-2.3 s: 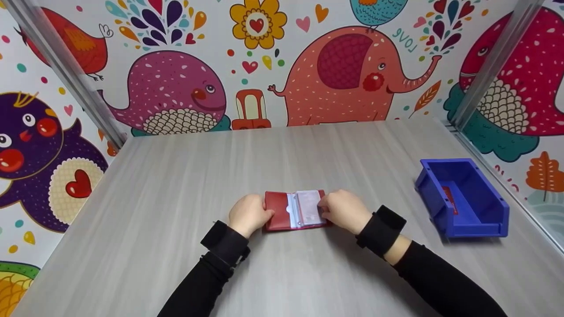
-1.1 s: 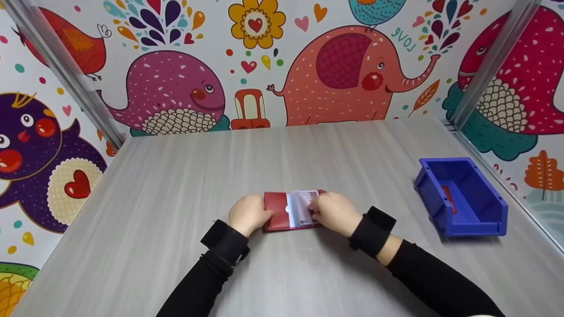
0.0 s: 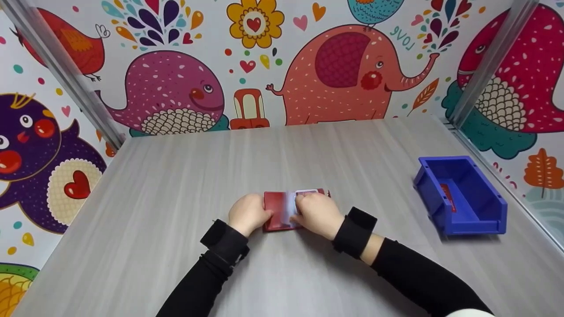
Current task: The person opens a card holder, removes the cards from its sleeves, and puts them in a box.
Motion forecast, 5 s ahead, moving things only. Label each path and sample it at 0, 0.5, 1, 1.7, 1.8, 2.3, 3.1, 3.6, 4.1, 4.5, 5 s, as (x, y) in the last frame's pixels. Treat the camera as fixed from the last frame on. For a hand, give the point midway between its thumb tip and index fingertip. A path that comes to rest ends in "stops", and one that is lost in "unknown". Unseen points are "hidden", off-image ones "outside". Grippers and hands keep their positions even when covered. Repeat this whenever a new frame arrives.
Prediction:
left hand: (267, 216) (264, 216) (274, 213) (272, 218) (272, 219) (272, 218) (273, 218) (272, 218) (286, 213) (291, 214) (295, 215)
right hand: (297, 218) (298, 220) (298, 220) (301, 219) (302, 216) (321, 206) stops

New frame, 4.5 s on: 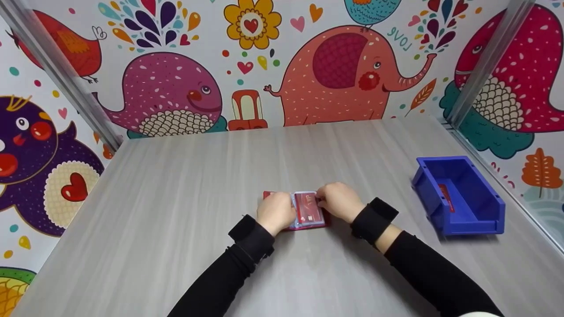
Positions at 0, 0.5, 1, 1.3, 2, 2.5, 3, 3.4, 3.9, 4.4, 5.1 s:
red VIP card: (308, 208) (307, 208) (307, 209) (306, 208) (299, 207) (292, 208) (288, 207) (287, 208) (284, 206) (285, 201) (294, 196)
left hand: (290, 215) (294, 217) (295, 215) (296, 215) (287, 216) (280, 216) (273, 216) (272, 217) (271, 216) (272, 212) (281, 208)

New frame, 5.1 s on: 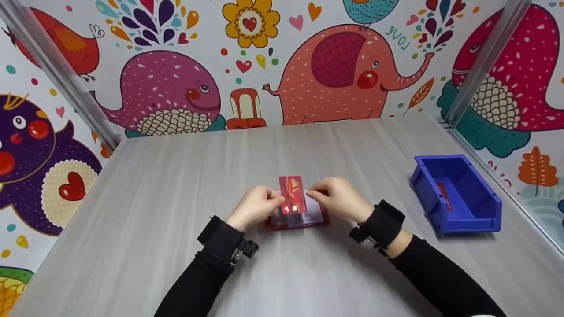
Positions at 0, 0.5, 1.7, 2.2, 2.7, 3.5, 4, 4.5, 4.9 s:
red VIP card: (293, 195) (296, 196) (340, 175) (405, 159) (448, 161) (447, 200) stops
left hand: (280, 207) (284, 208) (270, 216) (267, 220) stops
right hand: (307, 199) (307, 203) (351, 182) (418, 166) (461, 168) (470, 185) (465, 175) (413, 175) (372, 185)

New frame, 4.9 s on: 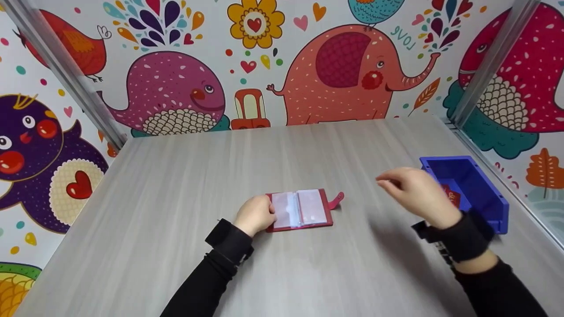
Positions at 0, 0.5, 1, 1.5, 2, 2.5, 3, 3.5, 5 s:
right hand: (376, 186) (343, 200) (330, 212) (325, 216) (325, 219) (325, 221) (320, 221) (314, 221) (304, 219)

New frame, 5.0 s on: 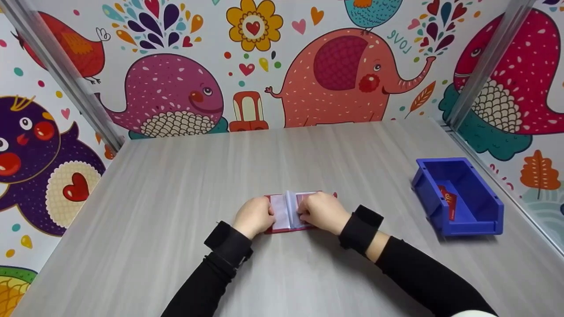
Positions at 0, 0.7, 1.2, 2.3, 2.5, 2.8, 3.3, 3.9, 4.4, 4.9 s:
left hand: (270, 222) (292, 223) (289, 226) (275, 223) (271, 221) (269, 224) stops
right hand: (302, 221) (304, 221) (303, 221) (306, 221) (306, 221) (306, 222) (306, 222) (306, 222) (316, 209) (321, 212)

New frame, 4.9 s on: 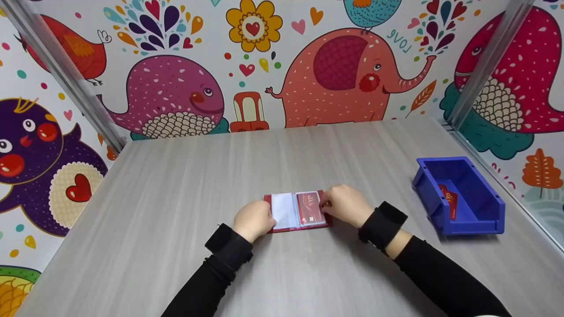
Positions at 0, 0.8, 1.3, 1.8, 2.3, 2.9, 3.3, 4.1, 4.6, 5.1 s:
left hand: (267, 226) (267, 226) (277, 217) (290, 216) (293, 220) (295, 222) (298, 220) (298, 221) (293, 222) (287, 222)

